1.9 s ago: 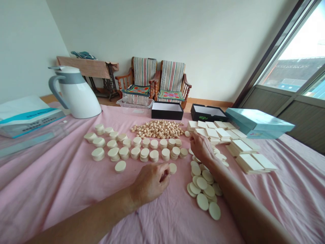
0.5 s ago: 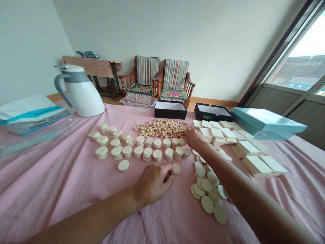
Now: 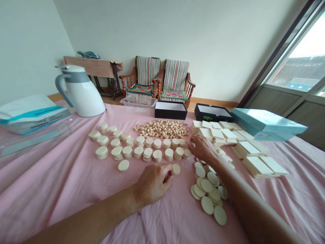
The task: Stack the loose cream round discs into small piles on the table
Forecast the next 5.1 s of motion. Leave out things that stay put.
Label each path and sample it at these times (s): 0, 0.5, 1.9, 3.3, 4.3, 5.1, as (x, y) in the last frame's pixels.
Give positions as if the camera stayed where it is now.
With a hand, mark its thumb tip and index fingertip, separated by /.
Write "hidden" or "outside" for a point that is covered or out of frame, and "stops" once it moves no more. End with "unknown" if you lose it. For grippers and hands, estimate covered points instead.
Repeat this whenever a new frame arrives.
small cream disc: hidden hidden hidden (203, 158) (188, 143) (189, 143)
right hand: (192, 144)/(192, 145) (197, 151)/(197, 148) (192, 146)/(191, 144) (204, 161)/(200, 157) (193, 147)/(185, 140) (200, 157)/(197, 154)

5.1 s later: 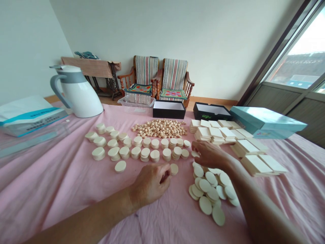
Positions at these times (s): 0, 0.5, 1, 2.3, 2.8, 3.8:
small cream disc: (196, 154) (193, 153) (187, 142) (187, 142) hidden hidden
right hand: (199, 156)/(195, 153) (197, 156)/(194, 153) (189, 146)/(186, 141) (198, 144)/(192, 142) (192, 145)/(185, 136) (194, 145)/(187, 138)

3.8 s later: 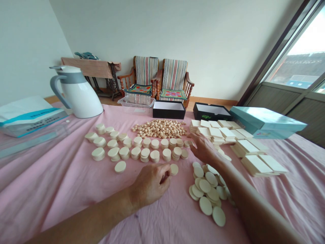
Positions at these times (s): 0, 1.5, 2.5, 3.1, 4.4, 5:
small cream disc: hidden (196, 152) (187, 142) stops
right hand: (193, 145)/(187, 138) (201, 155)/(197, 152) (187, 145)/(187, 140) (195, 137)/(194, 139) (198, 157)/(198, 156) (199, 158)/(192, 153)

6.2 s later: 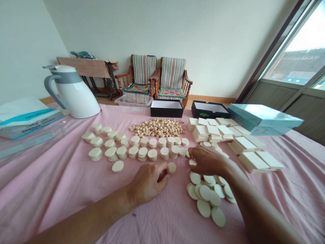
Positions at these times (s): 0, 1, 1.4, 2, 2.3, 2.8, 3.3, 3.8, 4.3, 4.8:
small cream disc: (193, 162) (191, 152) stops
bunch of large cream discs: (207, 191) (207, 191) (207, 191) (207, 191) (207, 191) (214, 182) (226, 177) (222, 180) (233, 169) hidden
left hand: (165, 176)/(165, 179) (165, 176)/(166, 179) (167, 172)/(168, 175) (165, 169)/(169, 170) (169, 178)/(172, 181) (170, 177)/(173, 179) stops
right hand: (194, 163)/(194, 160) (194, 156)/(190, 151) (194, 143)/(197, 146) (189, 141)/(192, 147) (190, 137)/(192, 143) (195, 211)/(184, 186) (200, 185)/(196, 185) (217, 151)/(213, 152) (213, 187)/(201, 171) (219, 160)/(211, 155)

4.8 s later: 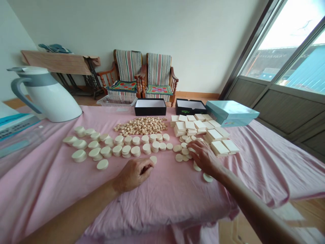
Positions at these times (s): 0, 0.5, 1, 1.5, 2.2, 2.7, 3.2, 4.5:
small cream disc: hidden hidden hidden (185, 151) (176, 145) (177, 146) (170, 156) hidden
left hand: (150, 168)/(153, 171) (150, 171)/(152, 172) (150, 164)/(148, 163) (151, 165)/(153, 159) stops
right hand: (191, 151)/(186, 148) (181, 154)/(185, 152) (184, 154)/(187, 152) (185, 153)/(184, 147) (178, 148)/(172, 144) (181, 149)/(177, 145) (177, 145)/(172, 143) (182, 149)/(177, 147)

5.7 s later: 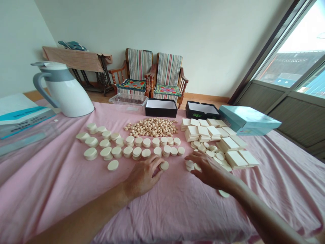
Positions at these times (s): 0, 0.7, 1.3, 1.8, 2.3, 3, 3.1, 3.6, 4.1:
small cream disc: (189, 163) (186, 164) (181, 150) (181, 151) stops
right hand: (193, 168)/(187, 163) (190, 168)/(188, 166) (185, 153)/(181, 148) (180, 155)/(177, 150) (182, 154)/(178, 152) (188, 152)/(186, 149) (189, 149)/(187, 145) (187, 152)/(180, 148) (187, 151)/(182, 148)

